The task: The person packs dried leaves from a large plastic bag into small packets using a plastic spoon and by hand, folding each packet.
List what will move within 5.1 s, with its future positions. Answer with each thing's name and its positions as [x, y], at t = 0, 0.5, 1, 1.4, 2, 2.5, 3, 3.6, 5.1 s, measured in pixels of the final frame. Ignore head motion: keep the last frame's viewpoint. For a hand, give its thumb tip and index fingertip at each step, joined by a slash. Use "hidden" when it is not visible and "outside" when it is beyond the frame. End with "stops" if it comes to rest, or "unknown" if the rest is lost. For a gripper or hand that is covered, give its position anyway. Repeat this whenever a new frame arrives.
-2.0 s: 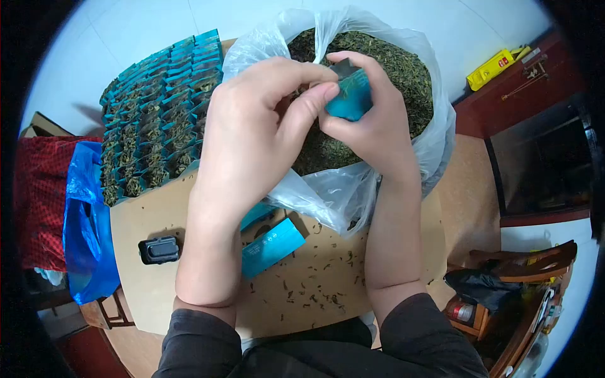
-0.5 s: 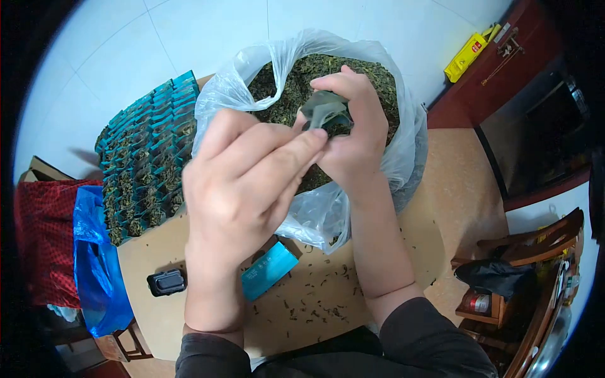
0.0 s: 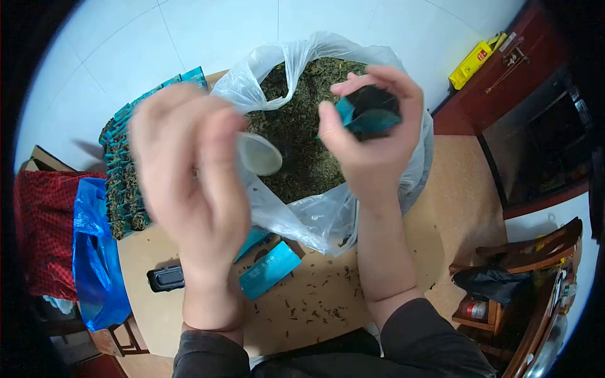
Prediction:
teal foil tea packet: [368, 112] [362, 104] [363, 132] [369, 154] [360, 113] [352, 112] [352, 112] [331, 130] [322, 115]
clear plastic spoon: [255, 153] hidden hidden hidden hidden [308, 174] [302, 183] [276, 153] [297, 113]
left hand: [220, 112]/[224, 114] [325, 161]/[326, 153] [312, 172]/[315, 158] [313, 153]/[304, 147] [309, 164]/[299, 165] [305, 162]/[300, 164] [296, 156]/[287, 161] [243, 120]/[244, 138] [283, 138]/[290, 118]
right hand: [322, 109]/[370, 67] [305, 130]/[372, 49] [313, 175]/[315, 111] [300, 172]/[323, 111] [311, 153]/[330, 92] [311, 144]/[327, 91] [312, 142]/[327, 92] [313, 162]/[312, 110] [284, 146]/[303, 93]

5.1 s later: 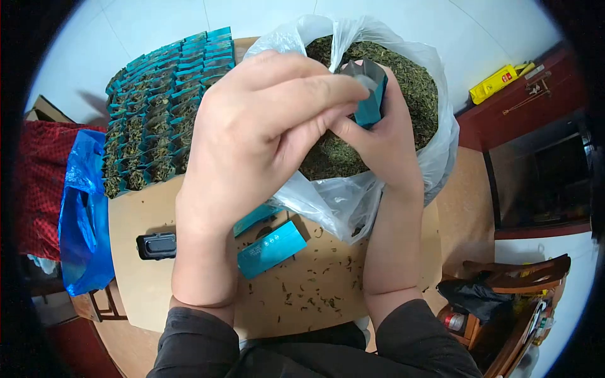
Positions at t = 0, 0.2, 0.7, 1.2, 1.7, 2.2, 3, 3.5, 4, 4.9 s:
teal foil tea packet: [369, 96] [376, 101] [366, 120] [442, 106] [454, 109] [459, 112] [452, 107] [440, 103] [416, 102] [396, 106]
clear plastic spoon: [365, 84] [375, 84] [357, 113] [333, 122] hidden hidden hidden hidden [329, 137] [341, 56]
left hand: [342, 107]/[357, 88] [344, 114]/[352, 88] [326, 149]/[337, 127] [327, 120]/[328, 106] [351, 103]/[358, 95] [331, 126]/[338, 121] [329, 136]/[329, 131] [330, 146]/[328, 142] [316, 109]/[311, 114] [314, 4]/[304, 15]
right hand: [323, 119]/[352, 70] [324, 119]/[352, 68] [326, 151]/[324, 91] [405, 104]/[420, 64] [423, 116]/[428, 84] [431, 117]/[436, 95] [421, 117]/[432, 81] [409, 116]/[417, 84] [385, 126]/[395, 75] [376, 128]/[388, 72]

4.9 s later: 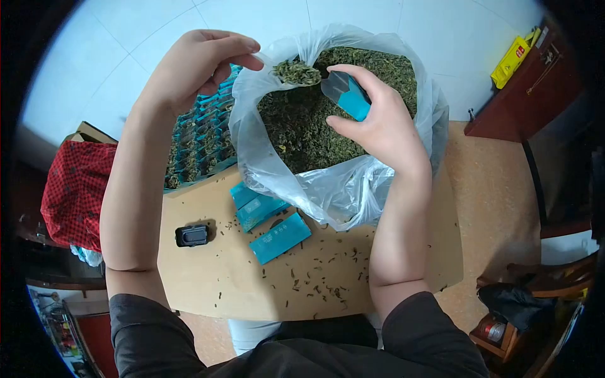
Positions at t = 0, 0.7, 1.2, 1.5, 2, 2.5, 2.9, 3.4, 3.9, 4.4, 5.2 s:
teal foil tea packet: [347, 96] [345, 94] [349, 104] [348, 96] [368, 84] [359, 85] [359, 85] [345, 93] [347, 93] [346, 96] [368, 92]
clear plastic spoon: [286, 71] [332, 62] [335, 79] [303, 49] [319, 115] [320, 148] [301, 117] [302, 58] [318, 51] [323, 53] [283, 54]
left hand: [248, 44]/[254, 50] [306, 45]/[311, 29] [276, 100]/[316, 73] [238, 67]/[252, 45] [314, 112]/[317, 106] [311, 128]/[312, 131] [270, 95]/[276, 99] [255, 26]/[262, 33] [281, 8]/[276, 23] [303, 12]/[298, 20] [250, 45]/[257, 25]
right hand: [332, 120]/[332, 70] [316, 113]/[330, 67] [313, 131]/[313, 83] [319, 118]/[316, 75] [340, 99]/[340, 60] [335, 103]/[333, 63] [336, 100]/[336, 62] [327, 112]/[327, 78] [320, 114]/[325, 81] [318, 114]/[322, 78] [339, 97]/[342, 58]

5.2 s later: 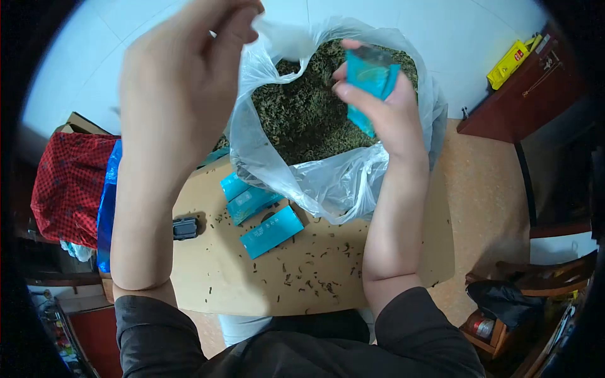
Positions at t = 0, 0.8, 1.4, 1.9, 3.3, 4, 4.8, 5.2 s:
teal foil tea packet: [370, 85] [372, 81] [360, 81] [345, 93] [344, 100] [342, 95] [169, 160] [110, 130]
clear plastic spoon: [286, 40] [314, 139] [289, 50] [318, 37] [333, 67] [312, 158] [309, 138] [309, 138]
left hand: [252, 28]/[261, 8] [303, 118]/[304, 121] [238, 26]/[250, 33] [274, 5]/[282, 10] [276, 54]/[301, 46] [287, 182]/[298, 165] [179, 186]/[165, 180] [111, 129]/[110, 135]
right hand: [339, 88]/[344, 49] [342, 82]/[349, 48] [332, 93]/[335, 52] [318, 104]/[318, 74] [316, 107]/[310, 62] [314, 98]/[308, 49] [206, 217]/[204, 114] [212, 206]/[210, 125]

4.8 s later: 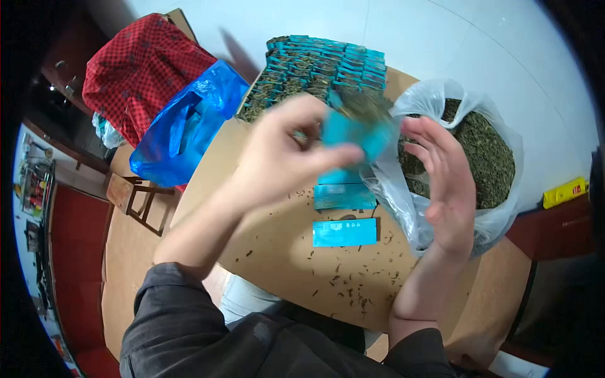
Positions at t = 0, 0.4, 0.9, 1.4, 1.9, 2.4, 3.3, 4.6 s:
teal foil tea packet: [357, 128] [236, 45] [259, 47] [274, 44] [276, 46] [277, 45] [275, 49] hidden
left hand: [357, 158]/[334, 139] [241, 44]/[231, 49] [263, 56]/[253, 58] [262, 55]/[265, 32] [254, 70]/[275, 42] [254, 68]/[274, 39] [272, 76]/[272, 69] [346, 244]/[351, 215]
right hand: [429, 215]/[420, 121] [424, 206]/[413, 130] [416, 197]/[409, 135] [411, 192]/[412, 140] [408, 190]/[414, 133] [404, 191]/[412, 135] [404, 196]/[417, 140] [459, 192]/[474, 151]

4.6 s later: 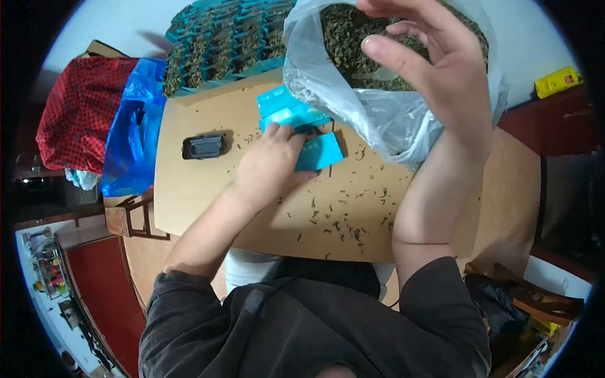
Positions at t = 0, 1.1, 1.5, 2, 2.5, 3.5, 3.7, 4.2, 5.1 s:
clear plastic spoon: [380, 74] [380, 74] [383, 73] [387, 73] [391, 76] hidden hidden [384, 79] [352, 22]
teal foil tea packet: [314, 153] [442, 28] [405, 33] [428, 36] [442, 41] [436, 40] [435, 41] [431, 37] [400, 45]
left hand: [309, 174]/[304, 141] [397, 25]/outside [377, 20]/outside [364, 72]/[366, 73] [363, 67]/[365, 67] [388, 54]/[384, 55] [385, 59]/[382, 57] [380, 44]/[371, 52] outside
right hand: [388, 54]/outside [414, 60]/outside [401, 64]/[397, 13] [419, 64]/[421, 12] [418, 76]/[427, 11] [415, 76]/[426, 17] [415, 77]/[426, 18] [414, 73]/[425, 18] [388, 73]/[397, 38]

